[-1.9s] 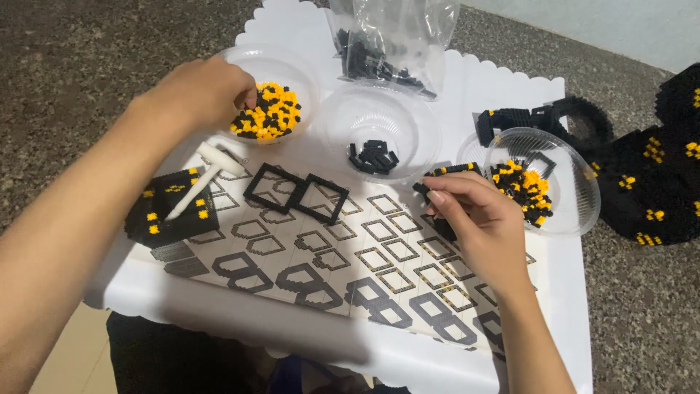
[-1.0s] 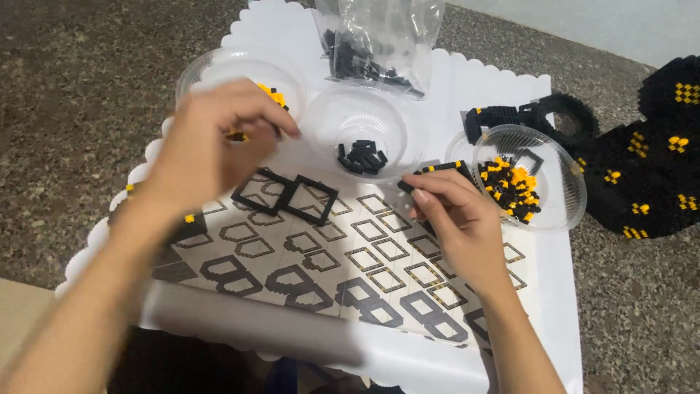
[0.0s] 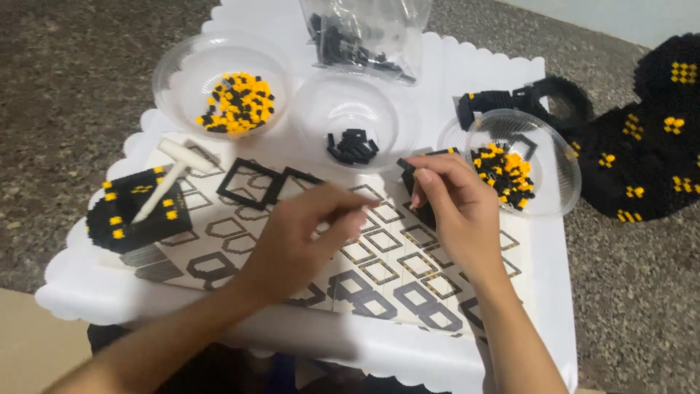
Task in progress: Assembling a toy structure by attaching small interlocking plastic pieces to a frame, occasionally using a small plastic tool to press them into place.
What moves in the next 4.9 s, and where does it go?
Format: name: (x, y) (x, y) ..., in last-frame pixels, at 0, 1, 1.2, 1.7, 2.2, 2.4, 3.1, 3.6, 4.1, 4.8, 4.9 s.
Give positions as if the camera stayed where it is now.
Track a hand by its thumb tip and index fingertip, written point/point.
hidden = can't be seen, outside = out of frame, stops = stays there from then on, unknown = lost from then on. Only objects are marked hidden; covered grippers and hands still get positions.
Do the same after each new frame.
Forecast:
black and yellow brick strip: (407, 166) (441, 160) (433, 159) (408, 185) (408, 180) (405, 183) (404, 187) (406, 187) (404, 185) (405, 193) (403, 192)
tiny black brick: (365, 208) (382, 163) (383, 163) (389, 174) (389, 174) (387, 178) (386, 183) (386, 182) (386, 181) hidden hidden
left hand: (364, 216)/(377, 203) (378, 176)/(384, 159) (373, 173)/(384, 155) (380, 181)/(391, 166) (382, 182)/(391, 165) (381, 185)/(388, 170) (379, 186)/(389, 176) (380, 185)/(386, 176) (380, 186)/(385, 176) (381, 196)/(385, 183) (381, 193)/(385, 179)
right hand: (426, 171)/(410, 165) (452, 156)/(440, 168) (443, 162)/(436, 153) (424, 180)/(413, 167) (426, 175)/(420, 164) (423, 178)/(417, 166) (424, 180)/(418, 169) (427, 181)/(418, 168) (426, 184)/(417, 169) (421, 197)/(414, 176) (417, 202)/(415, 178)

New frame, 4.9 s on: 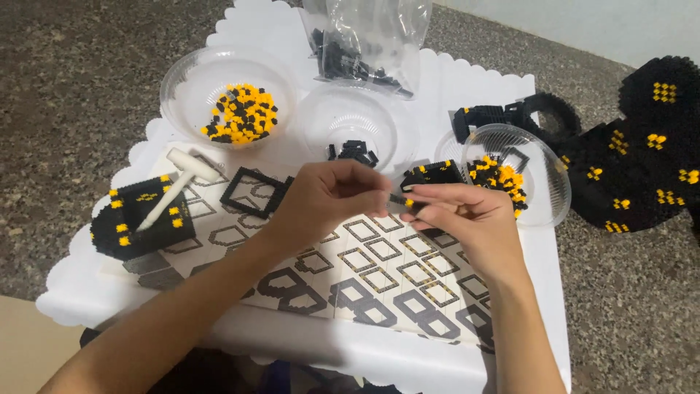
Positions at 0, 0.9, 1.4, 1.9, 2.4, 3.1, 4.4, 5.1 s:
small white plastic mallet: (180, 183) (183, 182) (325, 210) (366, 223) (371, 218) (368, 225) hidden (177, 166)
black and yellow brick strip: (406, 202) (383, 236) stops
left hand: (386, 204)/(389, 190) (181, 208)/(173, 178) (310, 234)/(329, 207) (344, 239)/(350, 223) (347, 249)/(356, 230) (350, 251)/(360, 231) (255, 209)/(279, 206) (173, 197)/(170, 168)
right hand: (420, 212)/(417, 189) (387, 248)/(379, 208) (397, 243)/(401, 241) (409, 244)/(407, 248) stops

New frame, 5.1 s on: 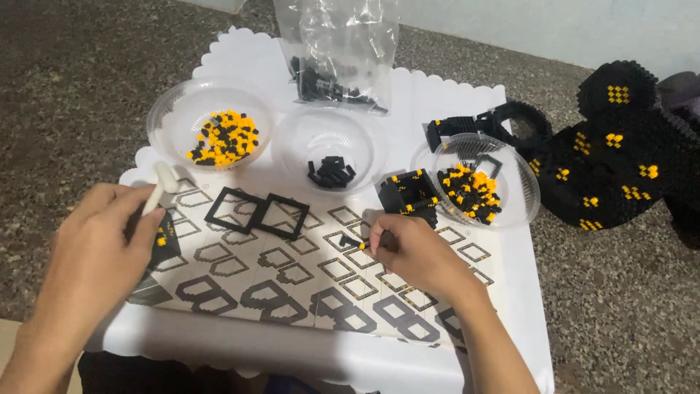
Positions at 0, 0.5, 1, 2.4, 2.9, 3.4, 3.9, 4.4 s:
small white plastic mallet: (159, 189) (159, 197) (160, 205) stops
black and yellow brick strip: (358, 244) (356, 246) (350, 238) (390, 200) (385, 194) (378, 202) (374, 210) (390, 200)
tiny black brick: hidden hidden hidden (341, 146) (361, 178) (370, 191) (366, 193) (350, 178)
left hand: (155, 218)/(153, 192) (217, 156)/(221, 148) (225, 146)/(227, 144) (332, 150)/(334, 144) (346, 191)/(358, 174) (360, 198)/(368, 188) (357, 197)/(362, 189) (344, 184)/(355, 177)
right hand: (376, 252)/(376, 256) (376, 255)/(372, 257) (366, 244)/(360, 240) (390, 210)/(391, 197) (386, 208)/(383, 174) (381, 204)/(381, 179) (379, 205)/(378, 189) (394, 195)/(392, 176)

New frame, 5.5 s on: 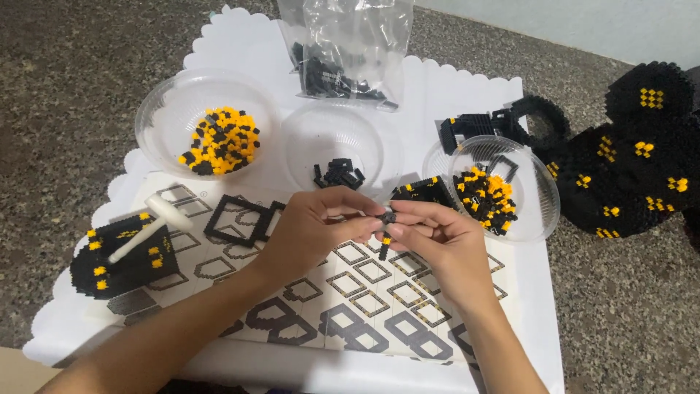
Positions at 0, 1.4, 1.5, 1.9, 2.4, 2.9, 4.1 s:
black and yellow brick strip: (386, 235) (389, 247) (389, 248) (387, 244) (380, 240) (383, 234) (383, 256)
left hand: (378, 225)/(381, 213) (377, 233)/(381, 221) (377, 232)/(382, 221) (377, 233)/(378, 224) (369, 224)/(375, 210) (371, 218)/(375, 212) (381, 238)/(386, 227)
right hand: (392, 234)/(394, 205) (395, 243)/(396, 208) (393, 242)/(394, 208) (391, 240)/(394, 208) (426, 215)/(426, 200) (500, 215)/(479, 206) (434, 216)/(433, 206)

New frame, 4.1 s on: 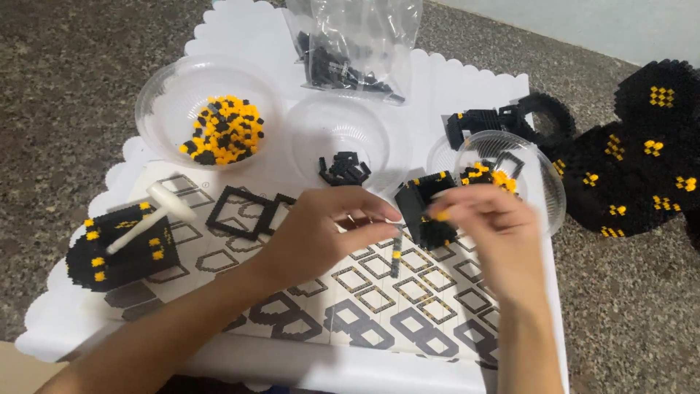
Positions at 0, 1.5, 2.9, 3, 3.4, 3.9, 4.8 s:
black and yellow brick strip: (396, 251) (390, 234) (398, 227) (399, 228) (396, 231) (395, 231) (378, 244)
tiny yellow brick: (442, 216) (369, 187) (383, 206) (384, 207) (389, 208) (389, 208) (364, 228)
left hand: (395, 232)/(399, 220) (375, 200)/(378, 184) (385, 215)/(391, 201) (384, 215)/(388, 201) (384, 214)/(388, 202) (385, 213)/(388, 203) (237, 243)/(241, 239)
right hand: (447, 211)/(446, 200) (398, 223)/(394, 198) (406, 214)/(400, 198) (407, 213)/(402, 197) (405, 220)/(404, 203) (400, 219)/(401, 201) (379, 234)/(374, 223)

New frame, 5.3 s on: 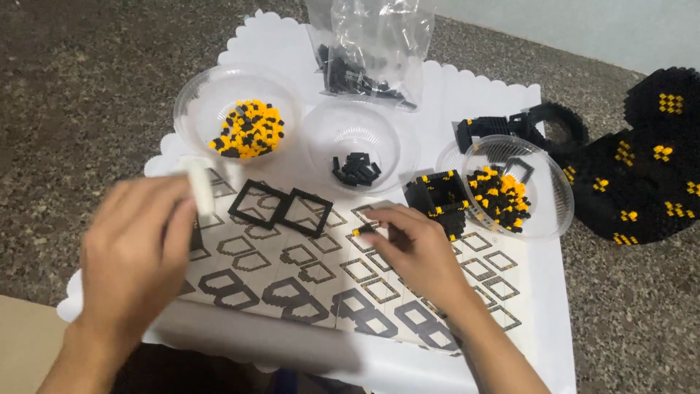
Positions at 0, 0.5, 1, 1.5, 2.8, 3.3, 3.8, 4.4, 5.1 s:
small white plastic mallet: (195, 195) (352, 200) (360, 210) (360, 241) (367, 244) (359, 232) (364, 235) (362, 234) hidden
black and yellow brick strip: (371, 228) (372, 229) (373, 226) (380, 244) stops
tiny yellow brick: (357, 232) (358, 230) (359, 229) (360, 254) hidden (360, 251) stops
left hand: (193, 200)/(200, 188) (344, 219)/(344, 215) (346, 220)/(342, 222) (348, 243)/(347, 252) (356, 242)/(355, 252) (351, 231)/(357, 245) (352, 236)/(363, 233) (347, 238)/(364, 231) (313, 206)/(331, 206)
right hand: (364, 239)/(362, 219) (372, 249)/(366, 215) (372, 248)/(370, 211) (384, 259)/(375, 219) (402, 248)/(400, 242) stops

